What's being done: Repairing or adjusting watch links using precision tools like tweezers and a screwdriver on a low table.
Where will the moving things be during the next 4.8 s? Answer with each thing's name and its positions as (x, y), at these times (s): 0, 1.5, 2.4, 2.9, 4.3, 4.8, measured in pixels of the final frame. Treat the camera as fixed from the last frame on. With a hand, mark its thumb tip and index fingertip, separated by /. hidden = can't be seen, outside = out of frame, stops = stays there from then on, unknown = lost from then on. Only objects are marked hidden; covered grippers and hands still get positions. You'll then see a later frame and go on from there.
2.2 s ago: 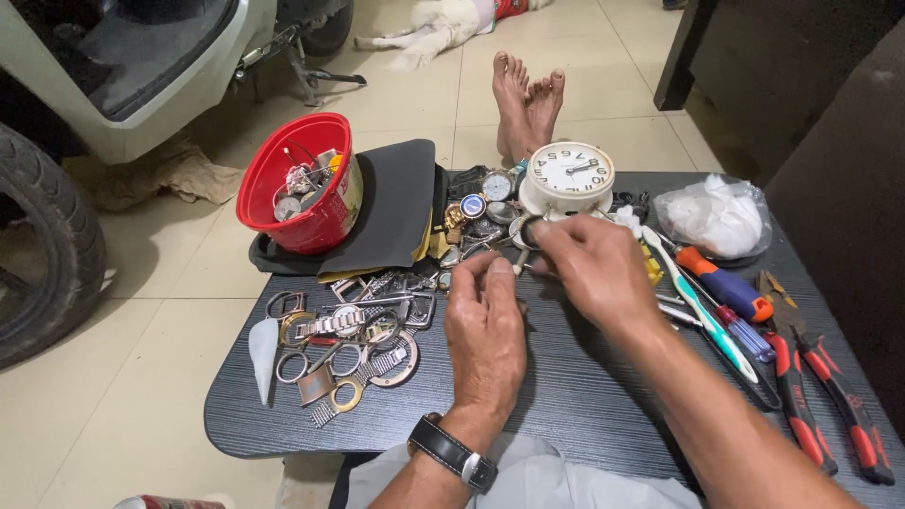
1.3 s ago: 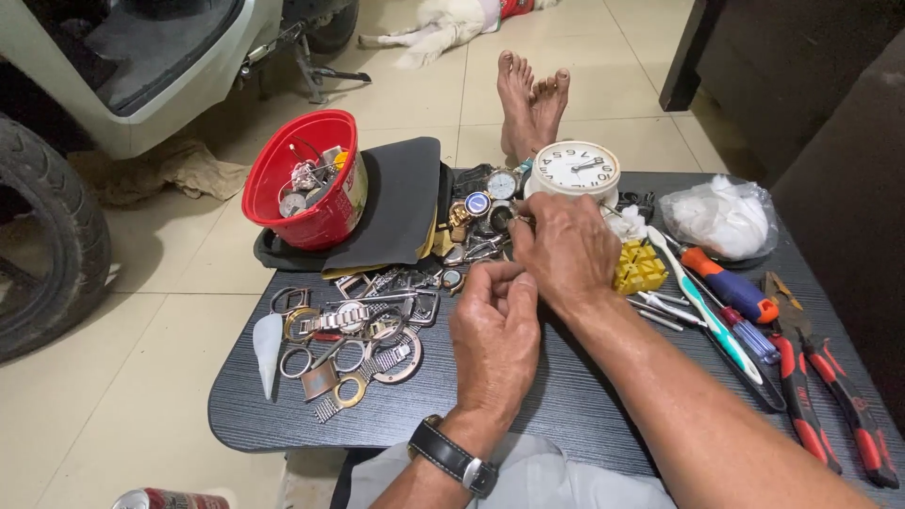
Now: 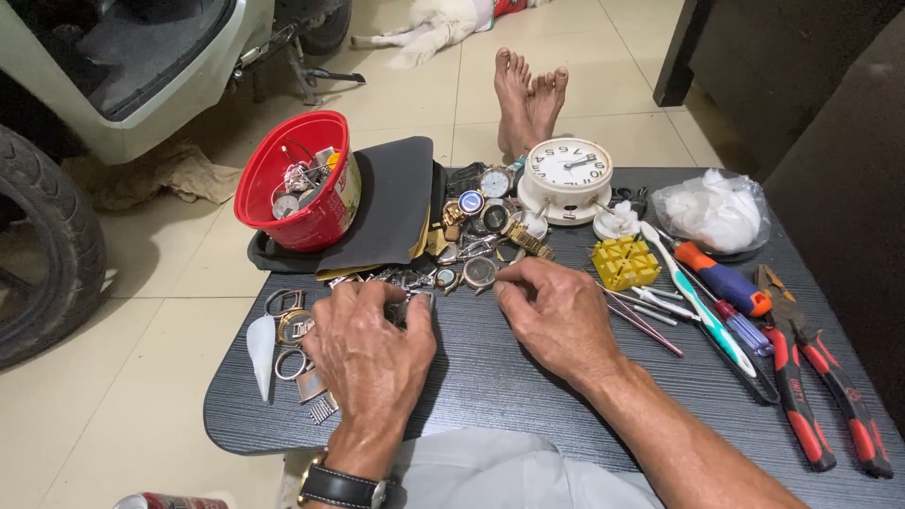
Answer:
large silver watch case ring: hidden hidden hidden hidden (384, 303) (400, 294)
steel link watch band: hidden hidden hidden hidden (409, 338) (426, 320)
left hand: (424, 302)/(402, 305) (412, 329)/(383, 322) (428, 340)/(368, 309) (418, 350)/(366, 297) (378, 297)/(373, 288) (390, 287)/(383, 280)
right hand: (504, 293)/(500, 284) (505, 295)/(501, 286) (503, 293)/(498, 286) (409, 327)/(429, 340) (526, 308)/(527, 309) (429, 343)/(442, 352)

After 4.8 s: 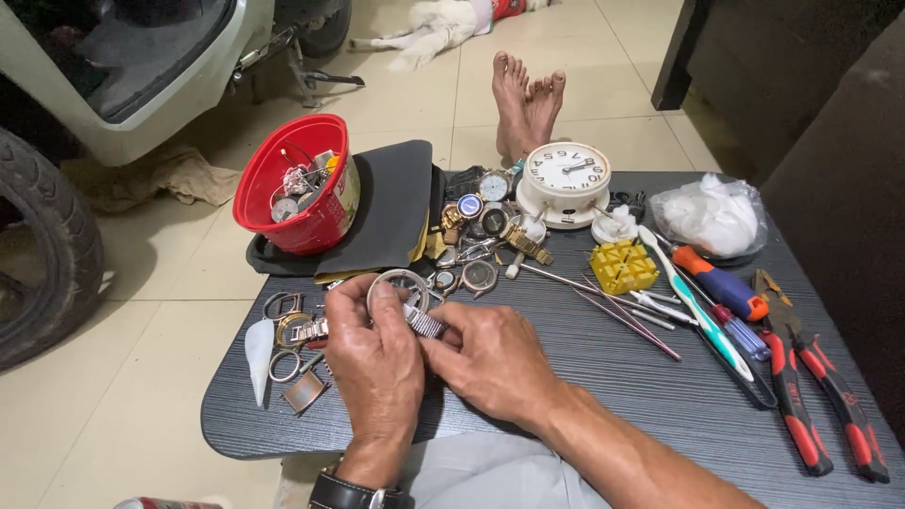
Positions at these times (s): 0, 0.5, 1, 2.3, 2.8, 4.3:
large silver watch case ring: (397, 297) (382, 284) (477, 296) (487, 283) (489, 293) (494, 292)
white and green toothbrush: (696, 305) (696, 305) (696, 305) (696, 305) (676, 304) (672, 316)
steel link watch band: (423, 324) (407, 336) (391, 349) stops
left hand: (387, 290)/(380, 283) (368, 273)/(360, 271) (478, 293)/(493, 275) (486, 297)/(490, 261) (471, 277)/(499, 293) (470, 277)/(506, 258)
right hand: (426, 347)/(439, 355) (419, 345)/(403, 292) (636, 266)/(641, 261) (718, 303)/(721, 305) (710, 284)/(721, 307) (707, 305)/(711, 326)

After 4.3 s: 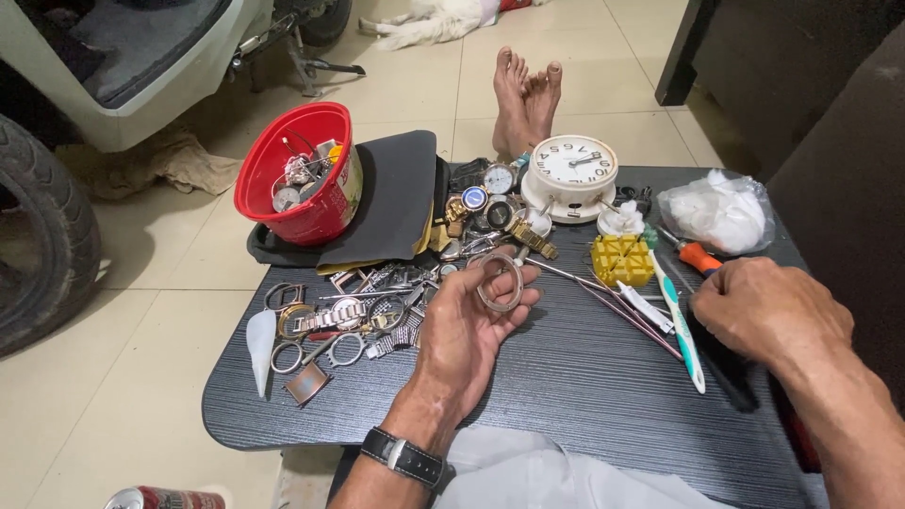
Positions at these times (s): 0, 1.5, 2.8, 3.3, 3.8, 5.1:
small purple-handled screwdriver: hidden (558, 304) (564, 302) (568, 299) (561, 296) (614, 286)
left hand: (473, 269)/(510, 250) (463, 238)/(517, 258) (474, 236)/(529, 252) (495, 249)/(533, 253) (491, 246)/(535, 254) (472, 233)/(520, 257)
right hand: (712, 301)/(715, 323) (559, 308)/(552, 318) (562, 304)/(558, 327) (565, 298)/(563, 320) (553, 304)/(553, 313) (607, 296)/(598, 277)

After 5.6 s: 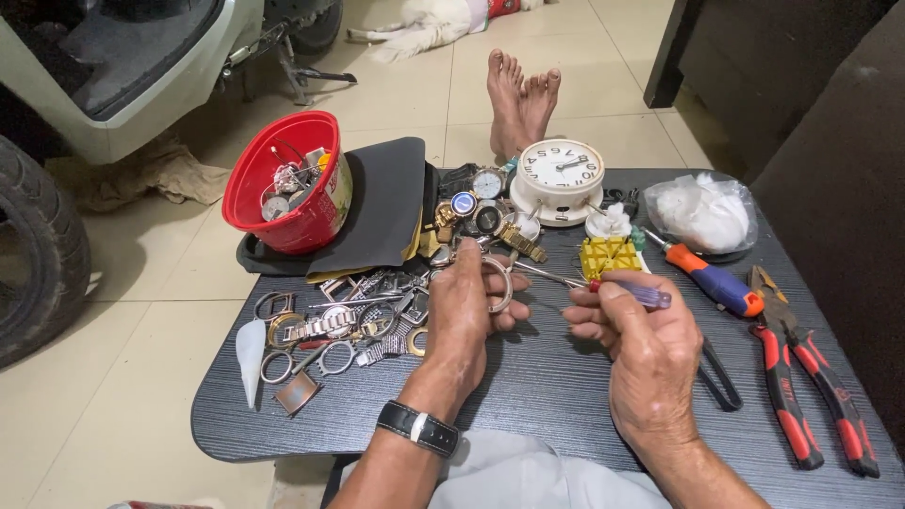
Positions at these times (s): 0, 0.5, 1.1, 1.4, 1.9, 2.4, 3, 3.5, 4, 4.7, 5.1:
small purple-handled screwdriver: (602, 287) (594, 286) (594, 290) (589, 298) (589, 319) (590, 308) (591, 314) stops
left hand: (467, 240)/(510, 263) (471, 241)/(512, 264) (475, 239)/(515, 265) (478, 240)/(517, 266) (486, 238)/(526, 278) (492, 243)/(528, 280) (483, 242)/(526, 281) (481, 242)/(526, 280) (485, 245)/(525, 281) stops
right hand: (614, 292)/(608, 276) (604, 290)/(595, 278) (606, 295)/(596, 278) (596, 307)/(587, 295) (593, 334)/(584, 323) (607, 308)/(594, 309) (591, 311)/(579, 314) (589, 315)/(577, 312) (575, 323)/(574, 319) (571, 331)/(567, 321) (597, 301)/(567, 315)

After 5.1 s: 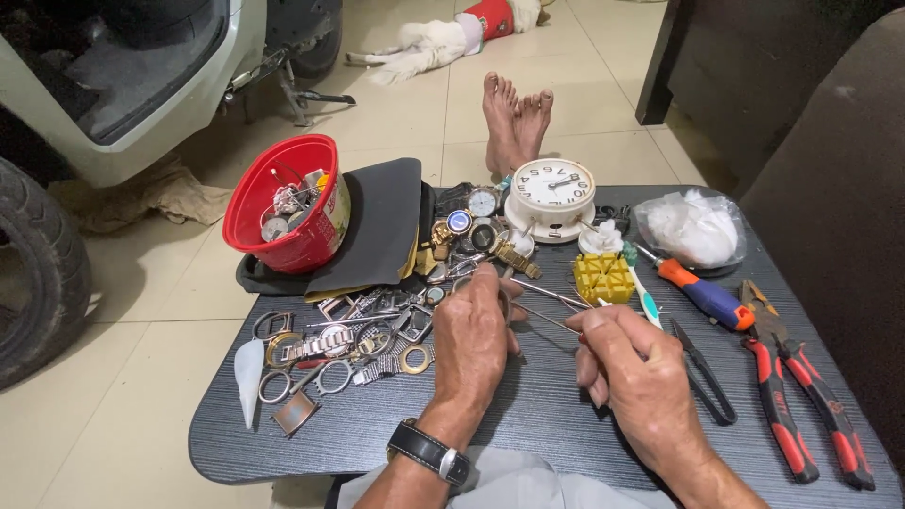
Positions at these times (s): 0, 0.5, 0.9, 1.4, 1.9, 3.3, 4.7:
right hand: (591, 319)/(562, 333) (574, 344)/(574, 336) (590, 316)/(568, 337) (572, 337)/(573, 347) (581, 332)/(585, 333) (564, 350)/(567, 348) (561, 348)/(566, 354)

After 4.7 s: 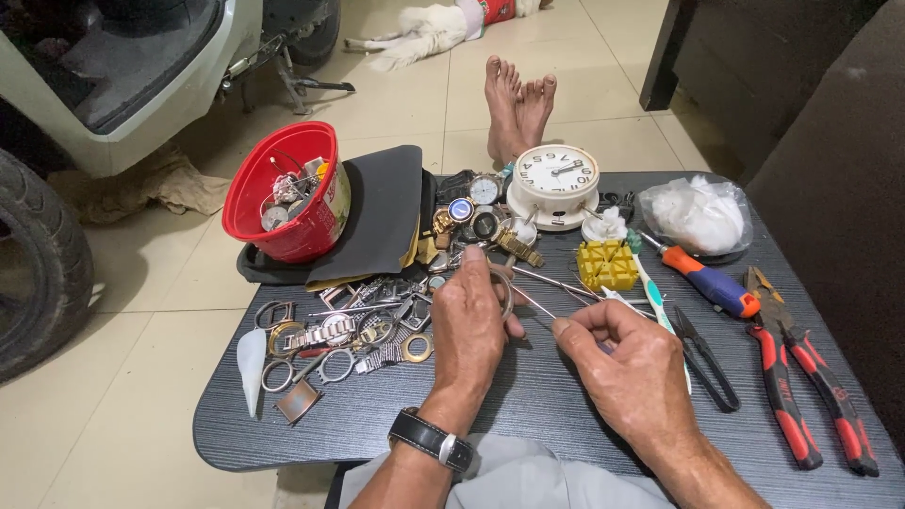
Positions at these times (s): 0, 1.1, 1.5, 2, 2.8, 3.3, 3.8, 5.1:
left hand: (470, 252)/(514, 283) (489, 251)/(528, 290) (490, 249)/(529, 292) (506, 255)/(533, 298) (489, 251)/(530, 294) (492, 254)/(529, 296) (493, 253)/(531, 293) (513, 267)/(536, 294)
right hand: (563, 334)/(568, 340) (572, 340)/(574, 341) stops

